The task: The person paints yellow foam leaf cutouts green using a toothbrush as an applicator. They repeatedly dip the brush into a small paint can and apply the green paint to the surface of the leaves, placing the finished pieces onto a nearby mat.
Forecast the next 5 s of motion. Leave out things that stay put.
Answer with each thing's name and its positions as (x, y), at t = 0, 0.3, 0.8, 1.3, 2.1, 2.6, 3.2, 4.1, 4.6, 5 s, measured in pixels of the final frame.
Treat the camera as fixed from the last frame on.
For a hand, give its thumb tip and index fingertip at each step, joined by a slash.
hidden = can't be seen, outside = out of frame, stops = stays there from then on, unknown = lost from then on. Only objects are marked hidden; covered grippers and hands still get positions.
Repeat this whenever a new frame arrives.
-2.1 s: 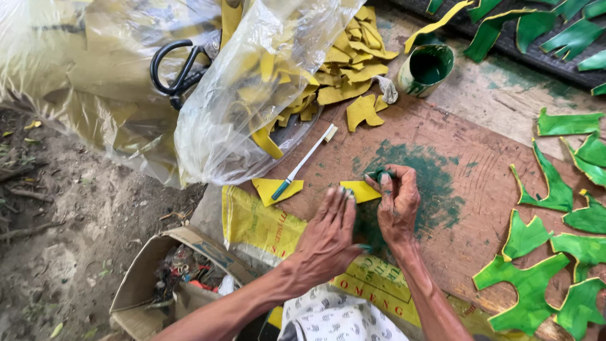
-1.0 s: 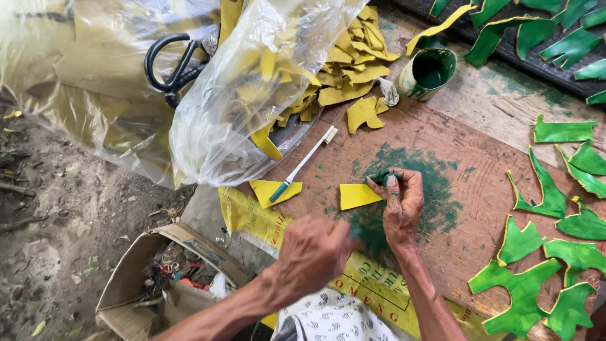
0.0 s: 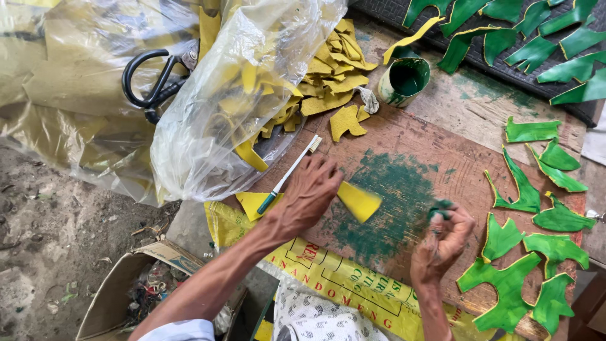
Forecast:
wedge-shaped foam cutout: (359, 202) (310, 118) (302, 191) (326, 166) (322, 180) (338, 183) (341, 183) (355, 183) (356, 183) (351, 179)
small green paint-soaked wad: (439, 210) (315, 245) (425, 207) (436, 155) (409, 83) (405, 81) (417, 77) (363, 210) (361, 207) (360, 196)
left hand: (336, 177)/(336, 173) (285, 150)/(281, 145) (295, 227)/(292, 216) (307, 212)/(308, 190) (301, 220)/(303, 201) (313, 225)/(314, 206) (315, 225)/(318, 205) (321, 213)/(321, 196) (319, 213)/(318, 195) (332, 219)/(325, 191)
right hand: (438, 214)/(443, 209) (317, 250)/(313, 245) (428, 205)/(431, 201) (436, 158)/(447, 148) (410, 90)/(412, 78) (408, 85)/(409, 75) (412, 84)/(415, 76) (351, 207)/(355, 202) (347, 203)/(352, 198) (349, 190)/(356, 185)

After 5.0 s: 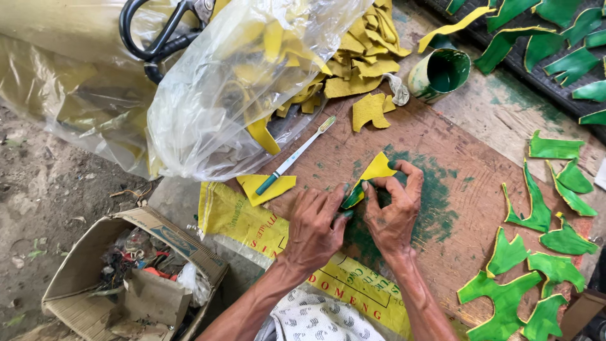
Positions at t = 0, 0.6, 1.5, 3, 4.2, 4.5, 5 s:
small green paint-soaked wad: (378, 194) (387, 201) (382, 206) (396, 203) (407, 183) (375, 212) (370, 215)
left hand: (343, 215)/(344, 184) (342, 217)/(346, 197) (342, 220)/(342, 210) (341, 219)/(340, 210) (340, 217)/(340, 205) (330, 218)/(335, 200) (329, 215)/(332, 193)
right hand: (366, 185)/(376, 182) (372, 198)/(382, 197) (367, 198)/(379, 202) (385, 188)/(398, 193) (388, 179)/(396, 179) (361, 209)/(369, 203) (354, 212)/(362, 206)

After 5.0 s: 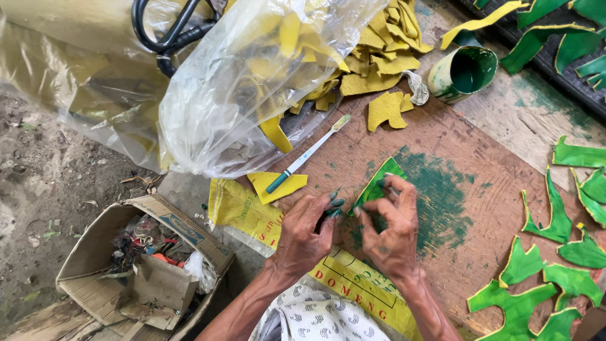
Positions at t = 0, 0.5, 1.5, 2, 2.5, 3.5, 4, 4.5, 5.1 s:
small green paint-soaked wad: (372, 218) (371, 219) (402, 167) (385, 190) (403, 191) (365, 219) (370, 219) (364, 219) (362, 219)
left hand: (330, 218)/(334, 196) (331, 218)/(333, 194) (340, 223)/(340, 201) (342, 222)/(340, 199) (342, 220)/(340, 198) (336, 220)/(338, 185) (336, 216)/(337, 187) (332, 211)/(330, 179) (331, 211)/(331, 182)
right hand: (356, 215)/(364, 209) (357, 212)/(365, 207) (386, 156)/(400, 161) (370, 185)/(382, 184) (385, 179)/(397, 183) (353, 218)/(361, 211) (357, 212)/(365, 206) (353, 211)/(360, 205) (351, 212)/(358, 206)

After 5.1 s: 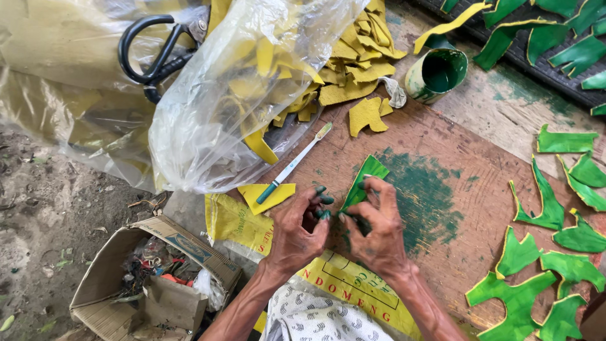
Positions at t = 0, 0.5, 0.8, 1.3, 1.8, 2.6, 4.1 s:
wedge-shaped foam cutout: (365, 180) (362, 178) (362, 184) (358, 186) (364, 186) (382, 185) (493, 236)
small green paint-soaked wad: (356, 221) (357, 215) (383, 199) (380, 171) (400, 191) (465, 249) (455, 250)
left hand: (324, 217)/(320, 189) (335, 223)/(332, 195) (337, 221)/(333, 197) (341, 221)/(333, 201) (339, 220)/(334, 198) (351, 218)/(347, 188) (372, 158)/(367, 163)
right hand: (345, 216)/(351, 209) (347, 212)/(354, 207) (362, 191)/(372, 194) (360, 159)/(374, 165) (377, 180)/(388, 183) (465, 254)/(478, 254) (455, 256)/(463, 254)

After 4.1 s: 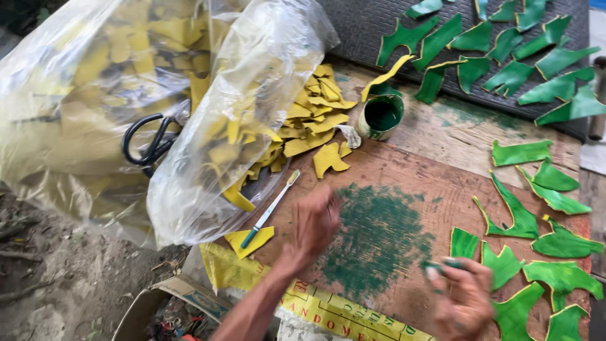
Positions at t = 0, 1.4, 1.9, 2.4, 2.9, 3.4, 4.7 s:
small green paint-soaked wad: (432, 268) (393, 230) (390, 227) (395, 186) (382, 189) (372, 192) (359, 199)
notched yellow foam cutout: (329, 159) (346, 228) (350, 217) (367, 220) (370, 245) (364, 247) (360, 252)
left hand: (338, 194)/(333, 199) (338, 239)/(340, 219) (345, 223)/(340, 211) (349, 225)/(347, 212) (357, 227)/(354, 220) (344, 239)/(350, 230) (349, 244)/(345, 228)
right hand: (433, 274)/(440, 271) (393, 233)/(397, 232) (390, 230)/(396, 227) (393, 187)/(397, 188) (381, 190)/(387, 191) (372, 193)/(378, 196) (357, 199)/(366, 198)

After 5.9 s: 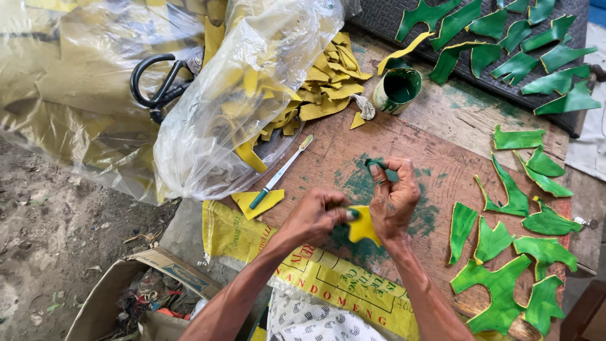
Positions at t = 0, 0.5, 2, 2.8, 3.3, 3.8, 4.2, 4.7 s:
small green paint-soaked wad: (376, 166) (373, 195) (340, 164) (342, 166) (339, 175) (337, 174) (341, 175) (345, 175)
notched yellow foam cutout: (362, 224) (347, 214) (324, 189) (326, 197) (327, 201) (330, 199) (332, 194) (326, 202)
left hand: (353, 215)/(354, 217) (331, 197)/(328, 186) (362, 249)/(339, 203) (363, 243)/(341, 203) (340, 260)/(324, 215) (335, 249)/(323, 200) (340, 241)/(336, 200) (349, 261)/(340, 217)
right hand: (373, 166)/(379, 168) (373, 191)/(374, 191) (343, 164)/(341, 164) (343, 165)/(341, 164) (340, 173)/(342, 174) (340, 174)/(343, 174) (345, 174)/(345, 174) (348, 173)/(349, 172)

